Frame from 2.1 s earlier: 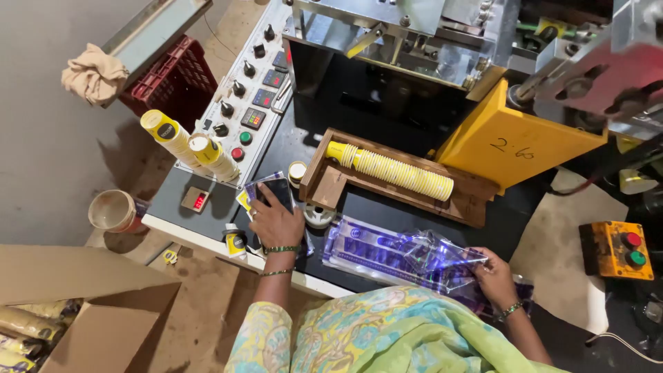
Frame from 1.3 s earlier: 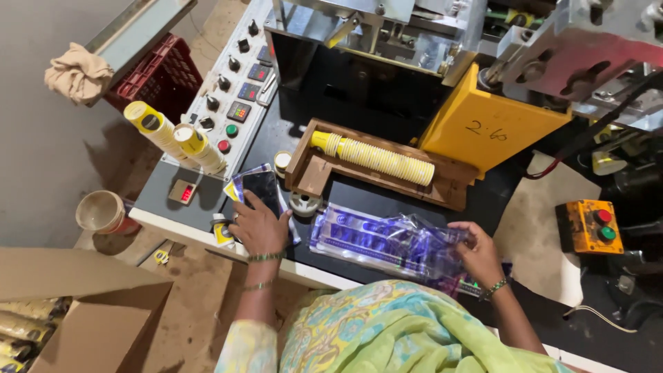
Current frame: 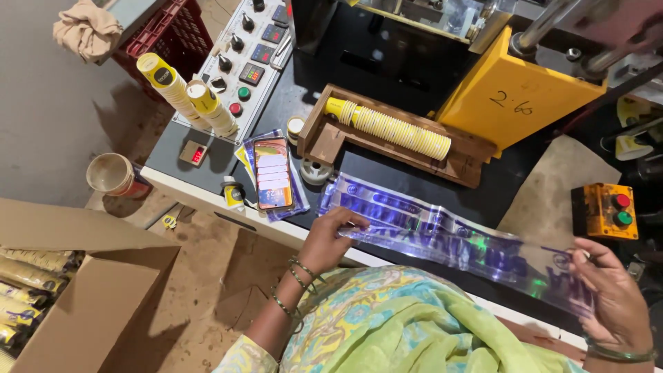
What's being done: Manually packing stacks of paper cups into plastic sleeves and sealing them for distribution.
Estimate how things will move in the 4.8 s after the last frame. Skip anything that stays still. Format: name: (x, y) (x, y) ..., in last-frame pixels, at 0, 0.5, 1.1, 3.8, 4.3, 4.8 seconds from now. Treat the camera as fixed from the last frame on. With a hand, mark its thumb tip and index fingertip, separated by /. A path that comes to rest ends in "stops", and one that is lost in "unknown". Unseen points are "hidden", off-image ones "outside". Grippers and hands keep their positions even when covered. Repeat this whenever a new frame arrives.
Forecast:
clear plastic sleeve with purple print: (466, 254) (472, 254) (462, 243) hidden hidden (407, 218)
short stack of yellow paper cups: hidden hidden hidden outside (536, 162) (477, 157)
left hand: (350, 240)/(364, 226) (351, 231)/(358, 219) (456, 262)/(449, 252) unknown
right hand: (580, 257)/(577, 243) (603, 265)/(611, 263) (458, 251)/(465, 224) outside (525, 160)/(598, 183) (507, 174)/(499, 170)

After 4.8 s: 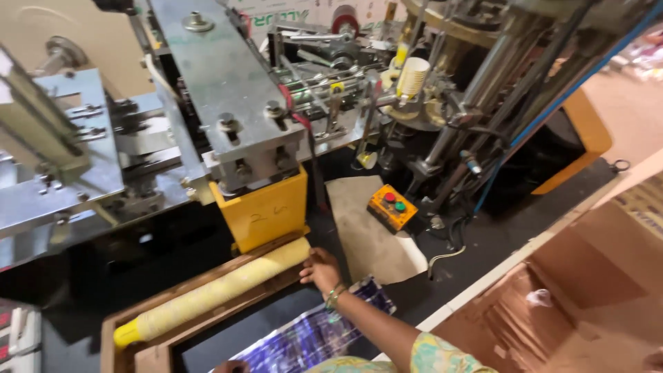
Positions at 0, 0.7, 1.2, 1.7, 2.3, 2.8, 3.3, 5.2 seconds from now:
clear plastic sleeve with purple print: (295, 340) (305, 344) (318, 337) (286, 341) (211, 367) (185, 282) (231, 272) (335, 337)
long stack of yellow paper cups: (197, 300) (211, 308) (205, 313) (202, 315) (234, 328) (271, 314) (302, 326) (330, 343)
short stack of yellow paper cups: (285, 257) (289, 265) (277, 272) (291, 267) (312, 249) stops
left hand: (249, 363)/(247, 364) (262, 350)/(257, 344) (278, 327)/(274, 320) (235, 330)/(229, 322) (186, 346)/(182, 325) (203, 265)/(197, 247) (239, 269)/(233, 262) (378, 365)/(383, 357)
right hand: (310, 250)/(305, 251) (310, 257)/(309, 246) (285, 287)/(277, 260) (294, 275)/(292, 253) (275, 322)/(277, 294) (257, 307)/(238, 245) (280, 333)/(270, 271) (390, 372)/(356, 301)

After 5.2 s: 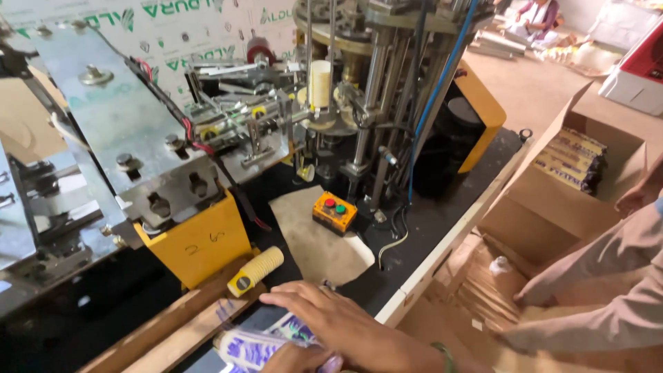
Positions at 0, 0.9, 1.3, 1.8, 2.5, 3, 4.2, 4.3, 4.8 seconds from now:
clear plastic sleeve with purple print: (271, 344) (264, 323) (251, 307) (273, 346) (273, 334) (269, 332) outside outside hidden
long stack of yellow paper cups: (264, 350) (258, 324) (244, 306) (272, 351) (272, 340) (266, 339) outside outside hidden
short stack of yellow paper cups: (256, 270) (256, 270) (256, 270) (256, 270) (256, 270) (256, 270) (251, 288) (242, 301) (174, 367)
right hand: (309, 359)/(266, 298) (310, 283)/(290, 263) (289, 354)/(267, 342) (260, 323)/(260, 315) (274, 327)/(268, 312) (275, 323)/(289, 325) (238, 315)/(234, 298) (238, 333)/(230, 314) (230, 346)/(221, 328)

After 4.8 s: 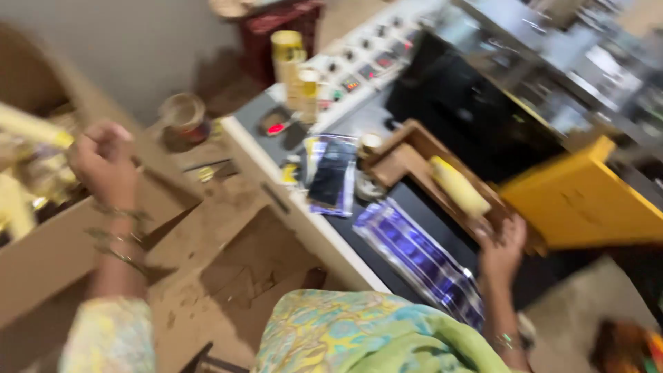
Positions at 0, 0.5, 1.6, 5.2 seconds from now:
short stack of yellow paper cups: (459, 186) (441, 144) stops
clear plastic sleeve with purple print: (420, 259) (465, 271) (508, 280) outside
left hand: (134, 140)/(120, 135) (429, 266)/(438, 251) (459, 226)/(458, 218) unknown
right hand: (485, 233)/(503, 223) (483, 327)/(502, 317) (541, 331)/(546, 322) outside/(654, 364)

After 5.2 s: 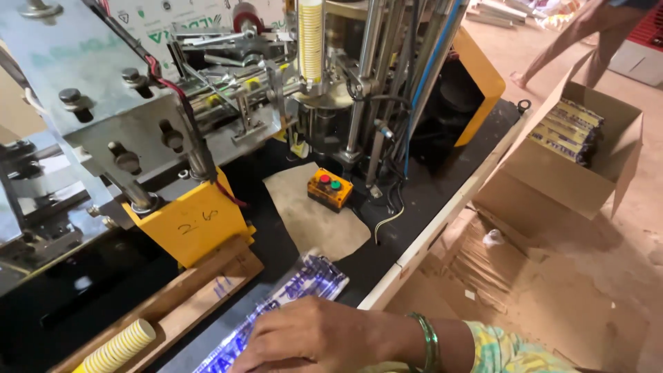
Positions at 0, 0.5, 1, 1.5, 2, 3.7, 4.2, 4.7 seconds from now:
clear plastic sleeve with purple print: (264, 321) (249, 333) (235, 359) outside (246, 342) hidden hidden (248, 330)
stack of yellow paper cups: (311, 39) (311, 39) (311, 39) (311, 39) hidden (299, 23) outside (311, 55)
right hand: outside/(245, 368) (252, 367)/(244, 354) outside/(248, 371) (242, 347)/(234, 345) (252, 317)/(256, 316) (287, 55)/(329, 30) outside (362, 95)/(358, 92)

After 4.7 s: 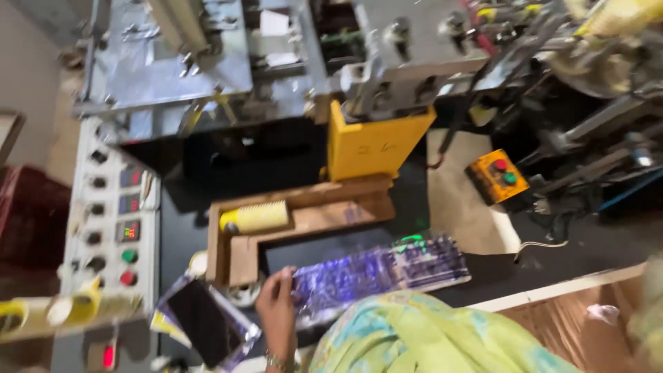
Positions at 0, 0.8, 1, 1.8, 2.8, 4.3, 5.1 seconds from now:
short stack of yellow paper cups: (254, 218) (254, 218) (254, 218) (254, 218) (254, 218) (254, 218) (251, 233)
clear plastic sleeve with purple print: (368, 269) (353, 292) (361, 289) (368, 275) (370, 280) (382, 282) (328, 272)
stack of yellow paper cups: (622, 16) (313, 221) (309, 221) (314, 213) (314, 213) (310, 222) (315, 223)
short stack of yellow paper cups: hidden hidden hidden (611, 13) (633, 102) (344, 214) (345, 218)
left hand: (286, 274)/(293, 271) (294, 289)/(302, 289) (310, 283)/(316, 285) (300, 279)/(303, 276) (297, 273)/(301, 271) (353, 255)/(347, 256) (281, 242)/(273, 247)
right hand: (651, 98)/(643, 91) (375, 225)/(370, 214) (346, 236)/(339, 217) (580, 20)/outside (565, 140)/(579, 104) (358, 218)/(357, 220) (391, 221)/(396, 213)

